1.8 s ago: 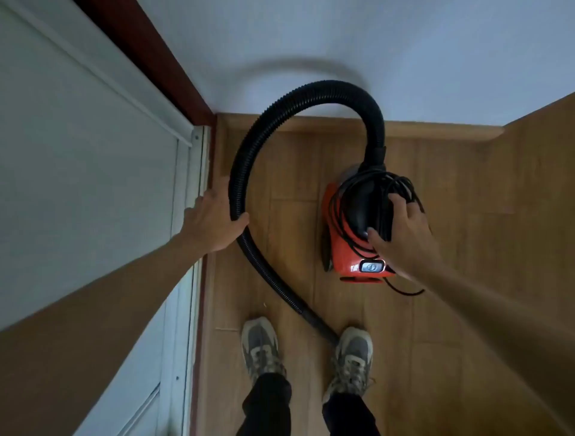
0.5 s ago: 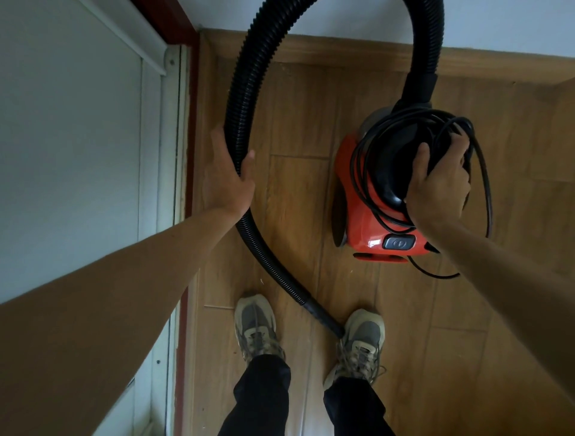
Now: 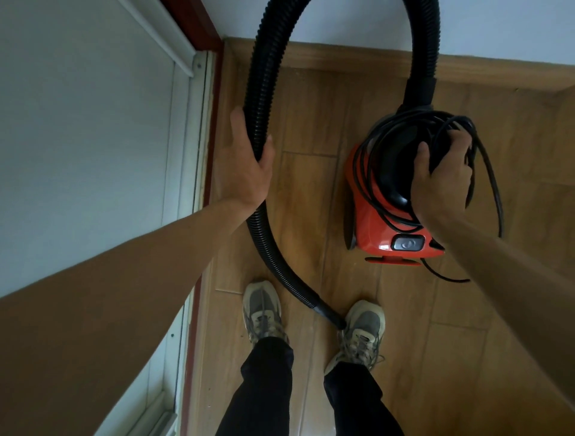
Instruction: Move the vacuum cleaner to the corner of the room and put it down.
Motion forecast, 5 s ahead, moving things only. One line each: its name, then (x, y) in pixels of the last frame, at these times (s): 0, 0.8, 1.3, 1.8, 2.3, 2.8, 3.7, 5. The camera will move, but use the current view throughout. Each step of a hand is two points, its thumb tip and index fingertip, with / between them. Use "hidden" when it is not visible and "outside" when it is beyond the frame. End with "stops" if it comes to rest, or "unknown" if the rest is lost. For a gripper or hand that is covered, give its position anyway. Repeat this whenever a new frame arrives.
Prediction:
red and black vacuum cleaner: (402, 187) outside hidden hidden hidden hidden hidden hidden
black ribbed vacuum hose: (266, 67) outside hidden hidden hidden hidden hidden hidden
black power plug with cord: (437, 243) outside hidden hidden hidden hidden hidden hidden
left hand: (268, 132)/(245, 105) (521, 70)/(485, 26) unknown
right hand: (426, 143)/(443, 131) outside unknown

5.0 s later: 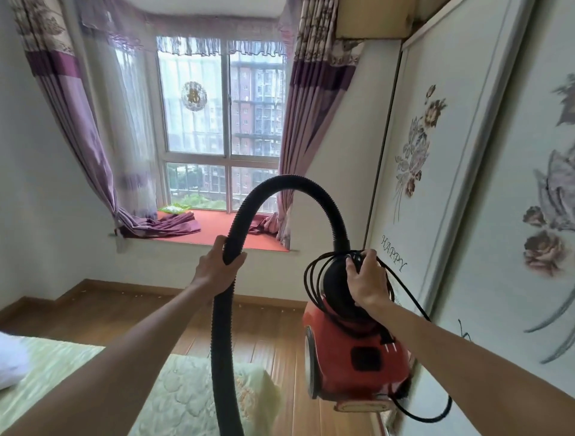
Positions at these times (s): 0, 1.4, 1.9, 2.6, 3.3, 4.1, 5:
red and black vacuum cleaner: (356, 336) (338, 223) (323, 208) (282, 199) (220, 197) (171, 194) (169, 197)
black ribbed vacuum hose: (244, 214) (280, 176) (270, 172) (227, 172) (162, 172) (115, 167) (146, 182)
black power plug with cord: (387, 338) (349, 215) (332, 200) (292, 193) (230, 190) (180, 189) (170, 193)
left hand: (244, 253)/(233, 246) (280, 195)/(274, 192) (272, 188)/(266, 186) (233, 187)/(225, 185) (169, 188)/(163, 187) (121, 181)/(115, 182) (144, 192)/(141, 191)
right hand: (348, 256)/(359, 259) (338, 196)/(341, 197) (317, 187)/(320, 189) (273, 183)/(274, 184) (208, 178)/(210, 179) (161, 177)/(165, 179) (177, 189)/(180, 191)

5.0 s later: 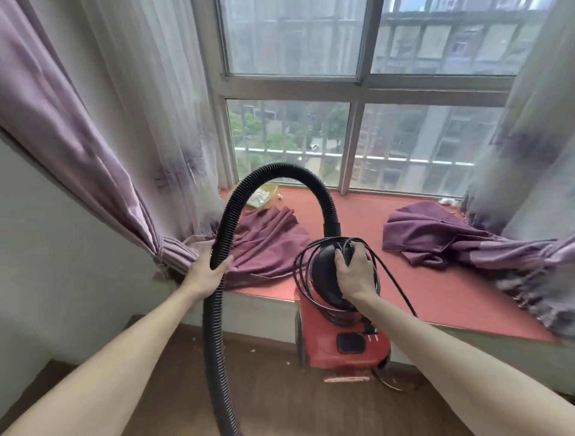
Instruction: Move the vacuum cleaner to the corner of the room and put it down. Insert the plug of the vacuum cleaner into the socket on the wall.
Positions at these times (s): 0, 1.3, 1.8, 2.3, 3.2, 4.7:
red and black vacuum cleaner: (340, 311) outside outside outside outside outside
black ribbed vacuum hose: (230, 216) (308, 384) (302, 386) (299, 395) (339, 373) (339, 373)
black power plug with cord: (369, 328) outside outside outside stops
left hand: (233, 257)/(223, 247) (304, 421)/(298, 409) (297, 410)/(292, 399) (294, 423)/(288, 411) (292, 413)/(279, 392) (361, 191)/(356, 141)
right hand: (339, 251)/(347, 250) outside outside outside outside/(358, 435) (443, 217)/(468, 171)

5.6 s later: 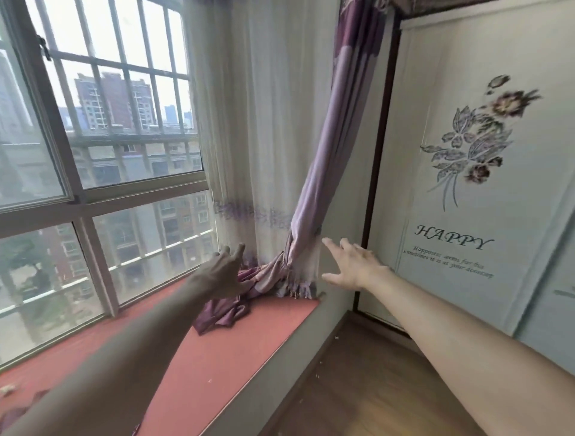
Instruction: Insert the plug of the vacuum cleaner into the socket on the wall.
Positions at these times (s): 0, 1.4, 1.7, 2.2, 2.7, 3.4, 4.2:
left hand: (254, 282)/(243, 244) (352, 325)/(353, 295) (348, 396)/(350, 368) outside outside outside outside
right hand: (322, 274)/(325, 236) (406, 354)/(423, 333) (401, 428)/(418, 410) outside outside outside outside

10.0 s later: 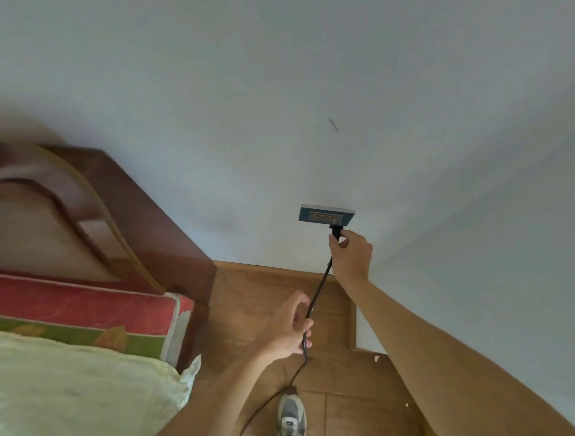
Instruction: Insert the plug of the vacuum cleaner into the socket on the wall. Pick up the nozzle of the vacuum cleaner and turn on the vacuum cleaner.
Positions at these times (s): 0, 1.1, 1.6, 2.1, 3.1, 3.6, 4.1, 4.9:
black power plug with cord: (336, 229) (334, 224) (334, 224) (334, 219) (326, 239) (326, 239) hidden hidden
left hand: (310, 318)/(311, 311) (315, 306)/(317, 298) (319, 305)/(321, 295) (314, 298)/(313, 292) outside unknown
right hand: (333, 235)/(333, 235) (330, 229)/(327, 236) (332, 227)/(331, 238) (332, 225)/(332, 233) (133, 145)/(160, 9) unknown

